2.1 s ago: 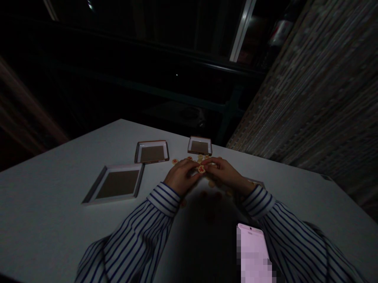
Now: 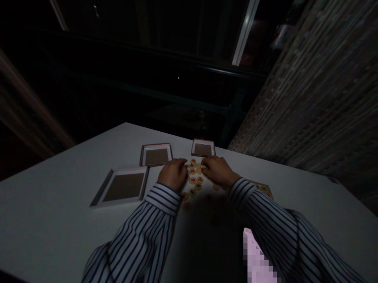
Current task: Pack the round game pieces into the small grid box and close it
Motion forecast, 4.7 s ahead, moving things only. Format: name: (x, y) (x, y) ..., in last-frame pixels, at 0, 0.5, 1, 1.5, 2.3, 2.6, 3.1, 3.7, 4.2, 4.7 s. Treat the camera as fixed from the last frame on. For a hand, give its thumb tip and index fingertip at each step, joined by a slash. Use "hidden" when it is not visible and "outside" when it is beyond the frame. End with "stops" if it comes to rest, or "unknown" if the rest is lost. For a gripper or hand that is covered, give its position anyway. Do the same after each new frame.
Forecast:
round wooden game piece with red character: (203, 167) (201, 162) (192, 164) (177, 169) hidden hidden hidden hidden hidden hidden
round wooden game piece with red character: hidden hidden hidden hidden (215, 171) (214, 171) (218, 167) (223, 171) (223, 173) hidden
left hand: (185, 166)/(187, 161) (189, 167)/(190, 161) (196, 168)/(194, 161) (178, 171)/(177, 170) (181, 172)/(181, 168) (189, 171)/(188, 168) (196, 173)/(197, 172) stops
right hand: (203, 169)/(202, 166) (201, 160)/(200, 160) (193, 161)/(191, 163) (204, 159)/(201, 162) (215, 172)/(216, 170) (214, 174)/(214, 170) (220, 168)/(214, 164) (225, 172)/(223, 170) (225, 174)/(224, 172) (211, 174)/(209, 169)

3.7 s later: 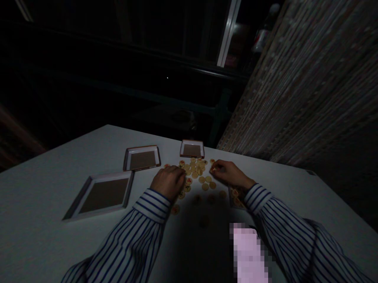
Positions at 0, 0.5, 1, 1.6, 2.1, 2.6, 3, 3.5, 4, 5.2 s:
round wooden game piece with black character: hidden hidden (199, 171) (200, 167) (196, 174) (199, 181) (198, 184) (196, 187) stops
left hand: (184, 175)/(185, 174) (184, 175)/(185, 174) (184, 175)/(185, 175) (186, 177)/(187, 173) (194, 179)/(195, 174) (189, 180)/(191, 174) (187, 178)/(189, 172) (184, 174)/(186, 171) (183, 175)/(186, 172) (190, 171)/(190, 167)
right hand: (214, 172)/(212, 170) (214, 174)/(213, 172) (200, 175)/(199, 170) (200, 170)/(199, 166) (200, 176)/(199, 170) (200, 184)/(197, 181) (198, 189)/(196, 187) (201, 179)/(199, 179) (199, 172)/(194, 171) (204, 169)/(199, 162)

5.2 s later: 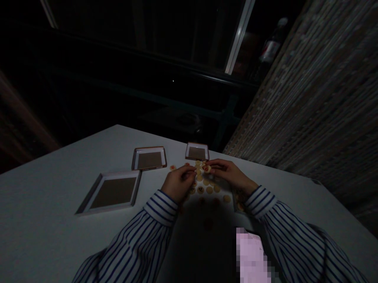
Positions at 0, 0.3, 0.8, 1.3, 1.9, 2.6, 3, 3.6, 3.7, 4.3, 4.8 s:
round wooden game piece with red character: (207, 168) (206, 174) (203, 175) (205, 178) (221, 177) (252, 160) (254, 170) (255, 174) (255, 174) (254, 173) (252, 176)
left hand: (196, 174)/(197, 169) (205, 174)/(200, 172) (205, 175)/(201, 170) (206, 179)/(205, 173) (222, 178)/(221, 172) (255, 161)/(249, 156) (259, 170)/(254, 166) (260, 173)/(255, 171) (259, 173)/(255, 171) (254, 173)/(251, 169) (251, 175)/(247, 169)
right hand: (210, 172)/(205, 165) (209, 179)/(205, 171) (222, 176)/(217, 166) (248, 172)/(242, 166) (262, 177)/(252, 169) (274, 174)/(264, 167) (268, 173)/(259, 169) (261, 175)/(254, 173) (261, 175)/(254, 172) (255, 178)/(250, 171) (253, 180)/(248, 173)

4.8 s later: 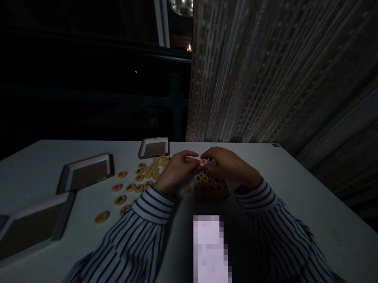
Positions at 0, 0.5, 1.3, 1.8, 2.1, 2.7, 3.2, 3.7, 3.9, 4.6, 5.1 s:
round wooden game piece with red character: (203, 162) (206, 171) (206, 176) (205, 176) hidden hidden hidden hidden hidden hidden hidden
left hand: (201, 162)/(199, 156) (192, 164)/(193, 156) (190, 163)/(192, 154) (190, 163)/(191, 154) (190, 163)/(192, 154) (190, 163)/(191, 154) (189, 162)/(190, 153) (179, 154)/(179, 156) (175, 152)/(175, 154) (165, 149)/(165, 152) (153, 146)/(152, 150)
right hand: (204, 166)/(201, 160) (209, 173)/(206, 171) (208, 176)/(207, 175) (209, 174)/(204, 175) (210, 175)/(205, 175) (210, 175)/(205, 176) (210, 171)/(206, 173) (214, 157)/(210, 156) (214, 156)/(209, 156) (212, 155)/(206, 153) (195, 145)/(189, 142)

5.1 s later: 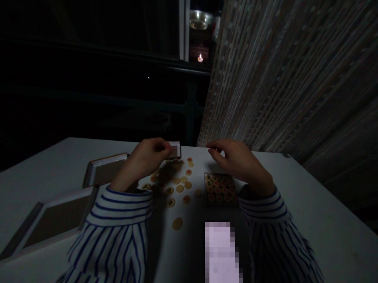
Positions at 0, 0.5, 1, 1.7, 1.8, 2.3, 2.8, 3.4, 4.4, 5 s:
left hand: (173, 149)/(172, 153) (168, 146)/(166, 149) (163, 138)/(161, 144) (160, 138)/(160, 138) (155, 140)/(154, 140) (131, 150)/(131, 150) (135, 168)/(138, 169) (139, 174)/(141, 170) (121, 174)/(122, 167) (150, 179)/(154, 172)
right hand: (213, 150)/(206, 147) (209, 155)/(204, 150) (209, 153)/(208, 155) (214, 150)/(210, 153) (215, 150)/(211, 152) (216, 151)/(211, 153) (210, 154)/(207, 155) (202, 159)/(200, 160) (193, 161)/(191, 162) (192, 176)/(188, 172)

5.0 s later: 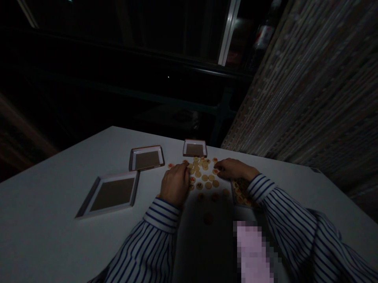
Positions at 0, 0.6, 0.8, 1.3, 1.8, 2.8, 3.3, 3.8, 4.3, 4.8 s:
round wooden game piece with red character: (216, 171) (215, 171) (218, 170) (224, 169) (233, 171) (247, 166) (243, 166) (240, 170) (237, 179) (237, 181)
left hand: (187, 170)/(189, 165) (175, 163)/(174, 156) (169, 159)/(167, 153) (159, 155)/(158, 152) (185, 160)/(183, 158) (253, 165)/(246, 160) (247, 165)/(245, 164) (244, 167)/(240, 164) (234, 166)/(229, 158) (234, 166)/(230, 158)
right hand: (220, 174)/(215, 170) (218, 173)/(217, 173) (219, 171)/(218, 170) (227, 172)/(222, 167) (237, 174)/(230, 166) (250, 170)/(243, 163) (246, 169)/(239, 163) (245, 172)/(238, 166) (242, 181)/(237, 179) (241, 182)/(238, 182)

